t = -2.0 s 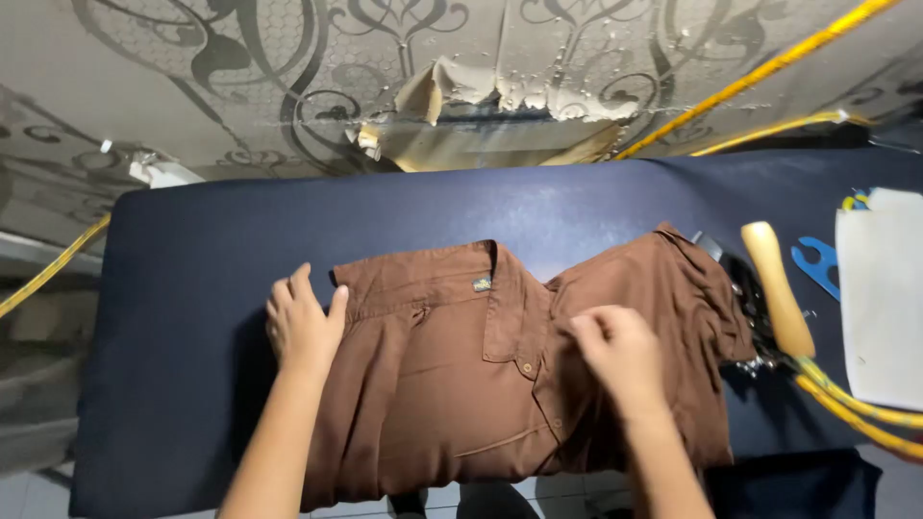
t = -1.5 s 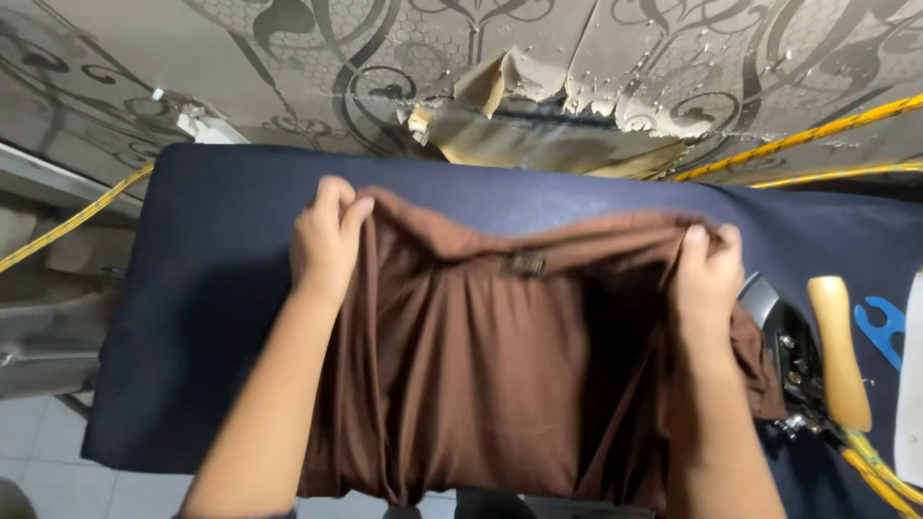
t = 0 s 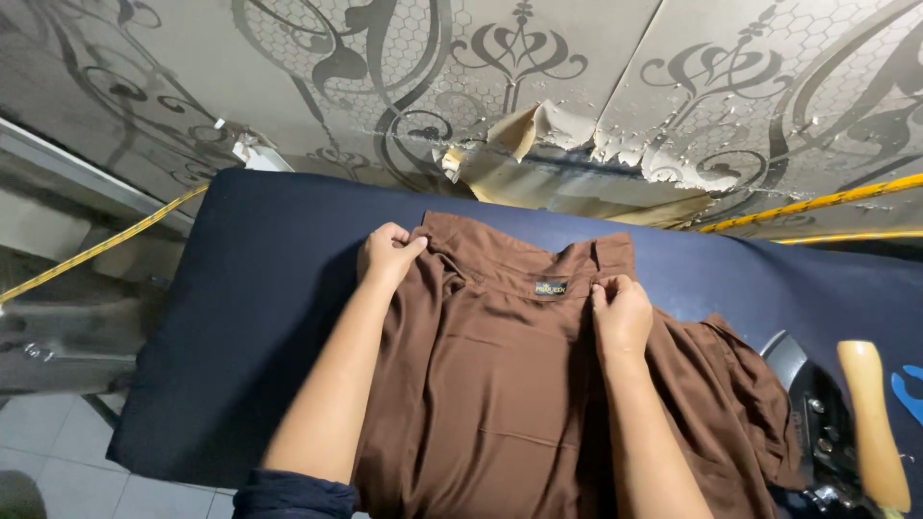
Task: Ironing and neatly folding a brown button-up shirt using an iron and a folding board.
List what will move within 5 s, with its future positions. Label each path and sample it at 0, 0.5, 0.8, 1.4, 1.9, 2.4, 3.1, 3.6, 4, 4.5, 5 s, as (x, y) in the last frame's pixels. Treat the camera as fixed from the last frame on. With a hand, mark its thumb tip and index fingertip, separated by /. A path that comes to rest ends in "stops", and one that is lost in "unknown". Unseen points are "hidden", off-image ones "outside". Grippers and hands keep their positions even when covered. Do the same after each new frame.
brown button-up shirt: (526, 404) (530, 412) (531, 413) (530, 415) (529, 419) (530, 414) (546, 377) (539, 378) (531, 383) stops
left hand: (423, 241)/(406, 243) (510, 284)/(504, 278) (535, 296)/(532, 285) (536, 305)/(537, 298) (536, 309)/(534, 307) (466, 313)/(454, 283) (522, 258)/(514, 233) (529, 284)/(526, 278) (522, 286)/(526, 285) (539, 294)/(531, 291) (540, 304)/(541, 301)
right hand: (596, 286)/(605, 286) (554, 286)/(560, 286) (545, 297)/(554, 293) (551, 312)/(556, 302) (551, 316)/(563, 302) (664, 337)/(678, 312) (709, 263)/(733, 247) (561, 302)/(568, 299) (547, 305)/(553, 305) stops

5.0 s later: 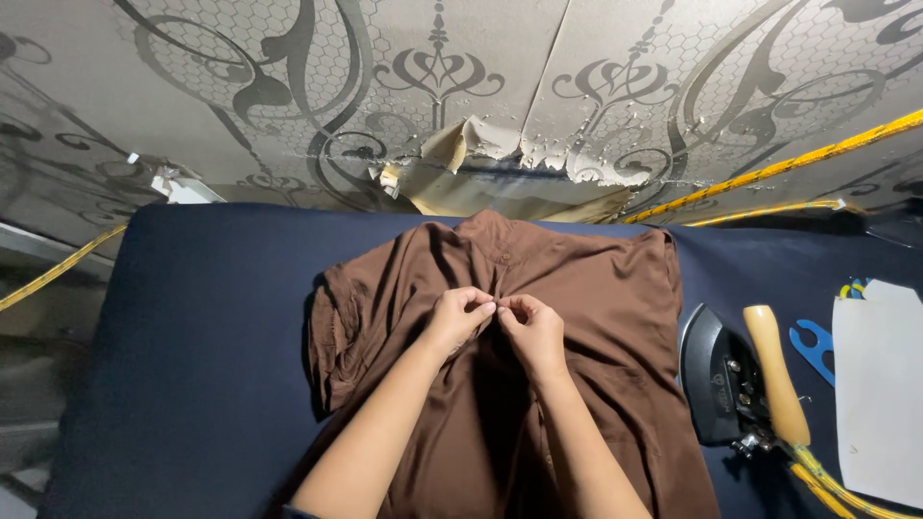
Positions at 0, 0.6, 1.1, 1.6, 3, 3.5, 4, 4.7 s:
brown button-up shirt: (498, 386) (498, 383) (501, 383) (498, 372) (507, 353) (508, 353) (515, 354) (517, 356)
left hand: (493, 306)/(494, 303) (497, 307)/(491, 308) (495, 302)/(491, 303) (363, 247)/(351, 236) (478, 295)/(480, 293) (506, 313)/(501, 310) (508, 321)/(506, 317) (514, 323)/(509, 316)
right hand: (503, 308)/(504, 303) (502, 304)/(520, 285) (506, 305)/(526, 282) (653, 254)/(661, 251) (529, 309)/(536, 307) (513, 317)/(518, 316) stops

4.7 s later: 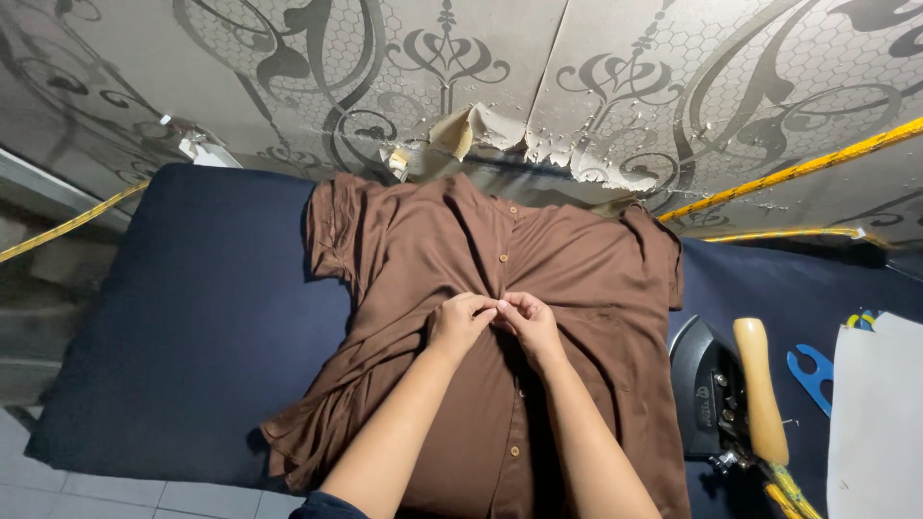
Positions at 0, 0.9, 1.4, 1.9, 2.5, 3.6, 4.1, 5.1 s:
left hand: (494, 310)/(491, 303) (492, 310)/(487, 305) (493, 315)/(492, 309) (493, 305)/(487, 305) (493, 304)/(493, 301) (451, 343)/(445, 343) (477, 363)/(472, 361) (485, 365)/(481, 358)
right hand: (502, 303)/(500, 300) (502, 307)/(511, 289) (503, 308)/(515, 288) (501, 303)/(518, 287) (504, 309)/(520, 290) (506, 407)/(527, 386) (511, 452)/(513, 430) (494, 365)/(496, 370)

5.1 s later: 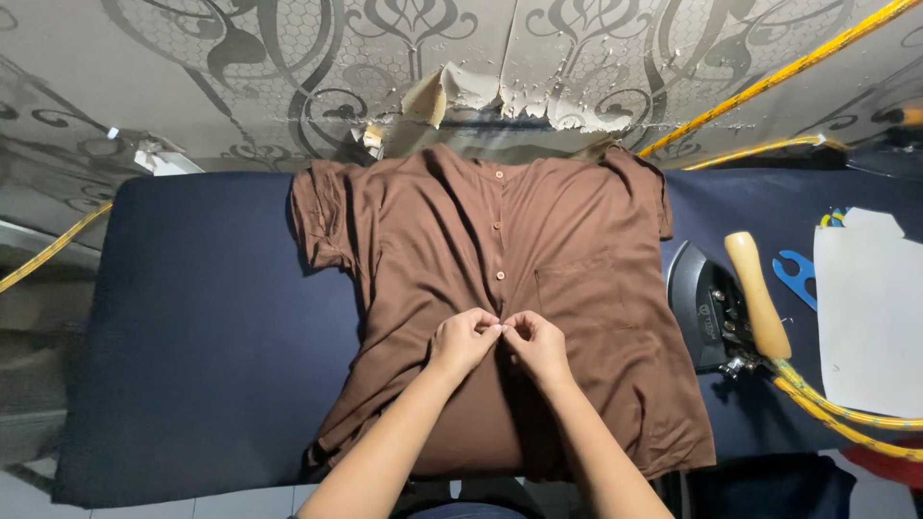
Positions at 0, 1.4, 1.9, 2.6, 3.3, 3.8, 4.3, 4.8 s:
brown button-up shirt: (502, 320) (492, 318) (483, 281) (499, 277) stops
left hand: (497, 329)/(490, 323) (368, 263)/(341, 250) (392, 190)/(370, 165) (471, 282)/(467, 283) (478, 286)/(478, 282) (482, 287)/(478, 287) (487, 289)/(483, 286) (442, 326)/(443, 316)
right hand: (504, 327)/(507, 331) (614, 226)/(647, 225) (610, 156)/(637, 148) (486, 278)/(494, 277) (487, 282)/(485, 284) (490, 285)/(487, 283) (492, 286)/(490, 279) (513, 364)/(522, 337)

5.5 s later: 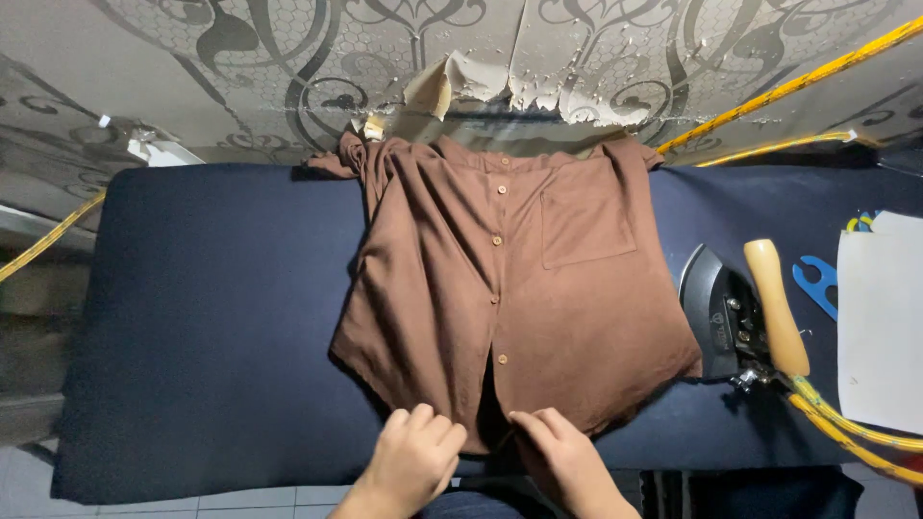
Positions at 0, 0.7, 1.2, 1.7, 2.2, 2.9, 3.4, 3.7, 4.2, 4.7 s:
brown button-up shirt: (508, 288) (502, 284) (504, 286) (499, 285) (498, 285) (501, 287) (453, 329) (467, 389) (439, 399) (438, 363)
left hand: (450, 440)/(446, 435) (470, 354)/(470, 348) (479, 347)/(477, 343) (484, 352)/(481, 347) (488, 359)/(484, 356) (375, 267)/(337, 257) (290, 436)/(255, 418) unknown
right hand: (529, 448)/(517, 418) (497, 351)/(500, 344) (488, 354)/(492, 346) (492, 349)/(491, 344) (497, 348)/(496, 340) (613, 275)/(626, 254) (618, 388)/(631, 390) (646, 475)/(664, 469) (557, 319)/(562, 318) (616, 247)/(647, 219)

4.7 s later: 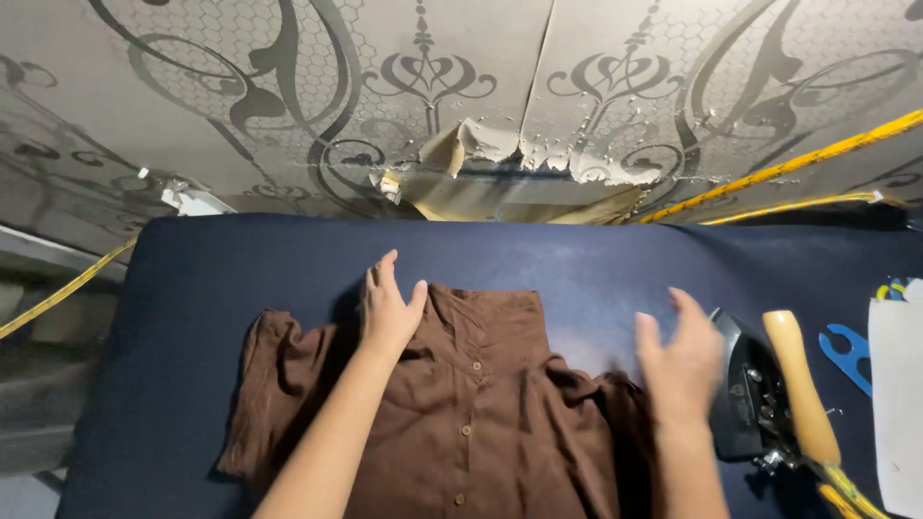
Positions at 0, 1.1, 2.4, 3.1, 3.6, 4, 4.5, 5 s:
brown button-up shirt: (459, 425) (410, 452) (451, 439) (456, 461) (457, 463) (460, 465) (460, 456) (462, 448)
steam iron with wooden handle: (764, 386) (428, 308) (680, 300) (688, 306) stops
left hand: (419, 284)/(391, 256) (368, 364)/(355, 372) (407, 323)/(407, 315) (411, 368)/(417, 361) (401, 360)/(426, 364) (497, 404)/(494, 367) (507, 333)/(495, 322) (417, 346)/(424, 330)
right hand: (644, 319)/(675, 292) (427, 296)/(440, 294) (663, 294)/(670, 271) (555, 348)/(548, 341) (542, 370)/(528, 360) (540, 382)/(540, 360) (544, 408)/(554, 387) (543, 336)/(556, 314)

